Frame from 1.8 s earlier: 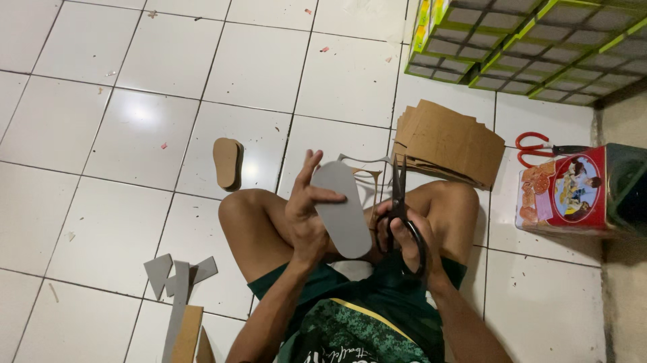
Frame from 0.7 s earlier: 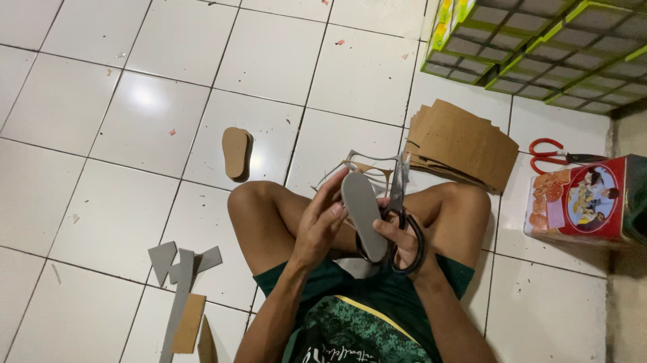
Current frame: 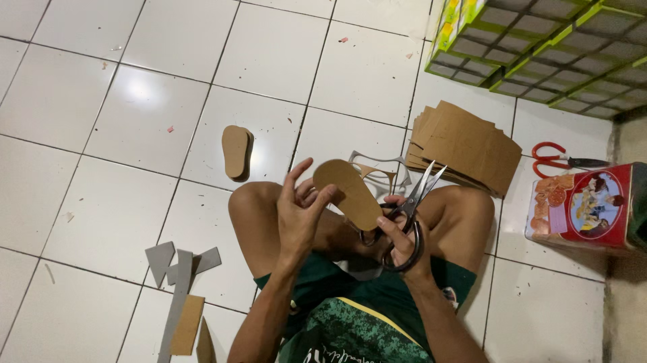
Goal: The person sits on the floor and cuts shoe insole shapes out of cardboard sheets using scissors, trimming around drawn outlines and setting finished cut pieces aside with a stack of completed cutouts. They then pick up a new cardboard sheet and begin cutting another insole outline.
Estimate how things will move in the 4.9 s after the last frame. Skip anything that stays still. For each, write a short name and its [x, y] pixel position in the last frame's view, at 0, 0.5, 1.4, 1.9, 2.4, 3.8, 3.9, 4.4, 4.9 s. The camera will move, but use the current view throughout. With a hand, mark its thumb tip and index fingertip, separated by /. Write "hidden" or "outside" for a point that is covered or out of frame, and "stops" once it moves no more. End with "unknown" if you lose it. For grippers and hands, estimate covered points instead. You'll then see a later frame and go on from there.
brown and grey insole cutout: [349, 195] [325, 181] [353, 232] [365, 238] [366, 239] [332, 144] [291, 139] [226, 145] [232, 148]
black-handled scissors: [406, 212] [398, 192] [397, 222] [395, 235] [401, 242] [420, 218] [408, 217] [373, 230] [349, 228]
left hand: [334, 192]/[322, 170] [324, 183]/[336, 184] [353, 206]/[352, 196] [360, 221]/[360, 211] [364, 227]/[363, 217] [307, 170]/[301, 161] [303, 173]/[294, 160] [220, 148]/[214, 141] [225, 143]/[217, 137]
right hand: [383, 218]/[385, 198] [375, 200]/[376, 180] [378, 244]/[392, 210] [390, 259]/[401, 224] [388, 270]/[405, 235] [406, 231]/[407, 215] [396, 231]/[398, 217] [361, 236]/[362, 235] [336, 234]/[339, 234]

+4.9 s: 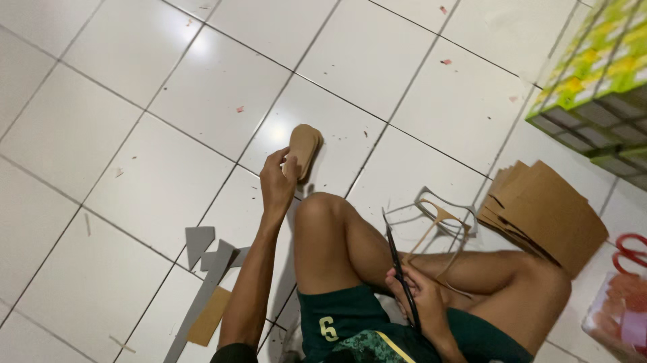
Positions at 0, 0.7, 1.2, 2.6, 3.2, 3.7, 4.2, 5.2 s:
black-handled scissors: [399, 270] [465, 310] [429, 291] [495, 308] [509, 308] [513, 304] [553, 334] [441, 313]
bunch of thin cardboard offcuts: [435, 224] [432, 242] [205, 276] hidden hidden hidden [246, 343] [246, 343]
cardboard sheet with drawn outlines: [555, 218] [555, 218] [555, 218] [555, 218] [555, 218] [556, 224] [492, 249] [472, 190]
left hand: [298, 146]/[290, 135] [439, 223]/[445, 214] [223, 284]/[214, 276] unknown
right hand: [385, 273]/[384, 272] [452, 296]/[441, 297] [414, 283]/[409, 284] [490, 293]/[476, 292] [504, 292]/[489, 286] [508, 285]/[494, 281] [590, 331]/[544, 287] [437, 308]/[419, 286]

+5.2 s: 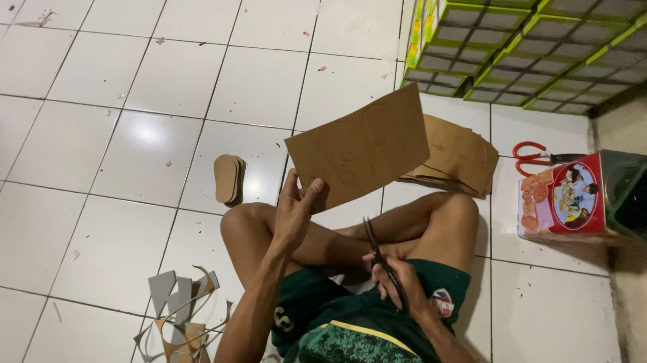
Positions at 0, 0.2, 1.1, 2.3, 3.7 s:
black-handled scissors: [380, 259] [379, 247] [375, 243] stops
cardboard sheet with drawn outlines: [359, 149] [373, 165] [379, 162] [380, 176] [385, 183]
left hand: [324, 182]/[318, 171] [333, 190]/[325, 171] [335, 198]/[326, 178] [335, 202]/[326, 181] [336, 206]/[327, 185]
right hand: [370, 255]/[359, 246] [366, 248]/[359, 232] [362, 248]/[364, 250] [360, 244]/[369, 252] [360, 248]/[366, 247]

